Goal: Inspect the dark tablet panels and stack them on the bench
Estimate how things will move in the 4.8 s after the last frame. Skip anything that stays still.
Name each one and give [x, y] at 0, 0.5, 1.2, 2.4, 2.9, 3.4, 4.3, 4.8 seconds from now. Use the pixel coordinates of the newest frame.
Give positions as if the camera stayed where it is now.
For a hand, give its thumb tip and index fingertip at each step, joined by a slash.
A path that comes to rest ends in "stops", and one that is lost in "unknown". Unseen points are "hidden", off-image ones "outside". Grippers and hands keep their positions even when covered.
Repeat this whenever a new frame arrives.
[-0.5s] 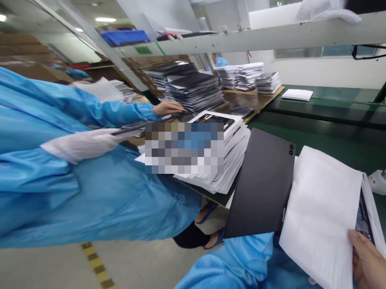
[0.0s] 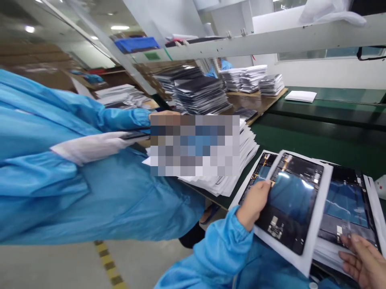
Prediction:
dark tablet panel: [291, 201] [268, 180] [266, 177] [266, 177] [266, 177] [266, 177] hidden hidden
dark tablet panel: [345, 207] [345, 207] [339, 198] hidden hidden [299, 201] [268, 178] [270, 180]
white foam sheet: [296, 209] [267, 185] [266, 180] [266, 180] [266, 180] [266, 180] hidden hidden
white foam sheet: [347, 212] [347, 212] [339, 204] [335, 218] [326, 225] [322, 230] [268, 184] [270, 185]
left hand: [269, 180]/[273, 189] [256, 167]/[257, 174] [313, 183]/[314, 191] unknown
right hand: [348, 236]/[348, 236] [378, 217]/[379, 218] [361, 204]/[364, 217] [364, 218]/[355, 216] [349, 232]/[347, 233] [341, 229]/[341, 231] [382, 230]/[379, 232] [369, 223]/[370, 224]

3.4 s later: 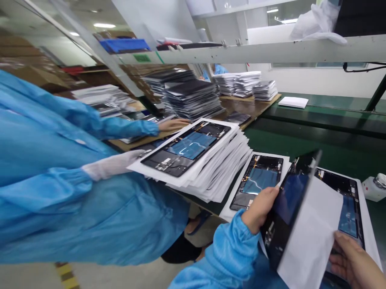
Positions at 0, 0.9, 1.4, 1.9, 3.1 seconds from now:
dark tablet panel: [291, 205] [260, 183] stops
dark tablet panel: [348, 213] [348, 213] [348, 213] [339, 211] [344, 219]
white foam sheet: [314, 233] [260, 189] stops
white foam sheet: [356, 217] [356, 217] [356, 217] [331, 214] [344, 220]
left hand: [278, 188]/[280, 197] [243, 173]/[243, 180] [247, 175]/[246, 183] [300, 192]/[301, 201] [311, 204]/[313, 215]
right hand: [331, 231]/[331, 233] [369, 229]/[366, 233] [357, 223]/[358, 225] [353, 216]/[352, 222] [370, 213]/[369, 214]

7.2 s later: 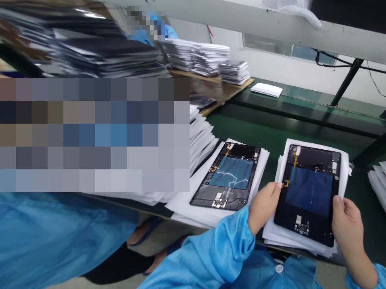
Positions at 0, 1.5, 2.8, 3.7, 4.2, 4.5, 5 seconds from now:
dark tablet panel: [309, 193] hidden [228, 174] stops
dark tablet panel: hidden hidden [300, 201] hidden hidden hidden [268, 186]
white foam sheet: [312, 193] [298, 224] [226, 179] stops
white foam sheet: hidden hidden [300, 205] [297, 214] [289, 218] [287, 219] [272, 193]
right hand: [335, 197]/[331, 203] [312, 216]/[312, 212] [320, 199]/[321, 200] [321, 206]/[316, 207] [308, 221]/[305, 218] [311, 219]/[308, 216] [315, 214]/[313, 214]

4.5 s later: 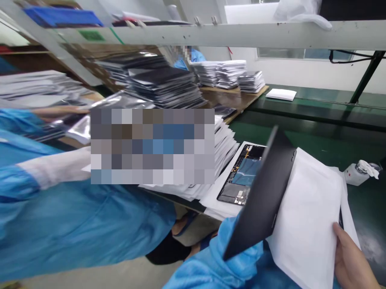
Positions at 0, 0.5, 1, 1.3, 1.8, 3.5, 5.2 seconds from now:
dark tablet panel: hidden [286, 186] [254, 177] [251, 174] [251, 174] [251, 174] hidden
dark tablet panel: hidden [321, 203] [321, 203] [321, 203] [322, 200] [301, 205] [249, 172]
white foam sheet: [306, 221] [290, 193] [255, 182] [250, 178] [250, 178] [250, 178] hidden
white foam sheet: hidden [323, 205] [323, 205] [323, 205] [323, 203] [330, 226] [248, 176]
right hand: [332, 222]/[329, 219] [336, 217]/[334, 218] [353, 218]/[351, 221] [344, 205]/[350, 204] [347, 201]/[344, 206] [347, 218]/[337, 216] [342, 207]/[341, 213]

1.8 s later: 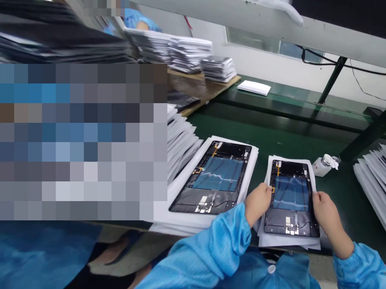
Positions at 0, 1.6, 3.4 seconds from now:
dark tablet panel: [292, 197] [272, 204] [214, 174]
white foam sheet: [292, 200] [298, 220] [212, 179]
left hand: [268, 186]/[267, 195] [260, 188]/[260, 199] [269, 190]/[268, 195]
right hand: [314, 193]/[311, 198] [314, 208]/[306, 208] [309, 199]/[309, 205]

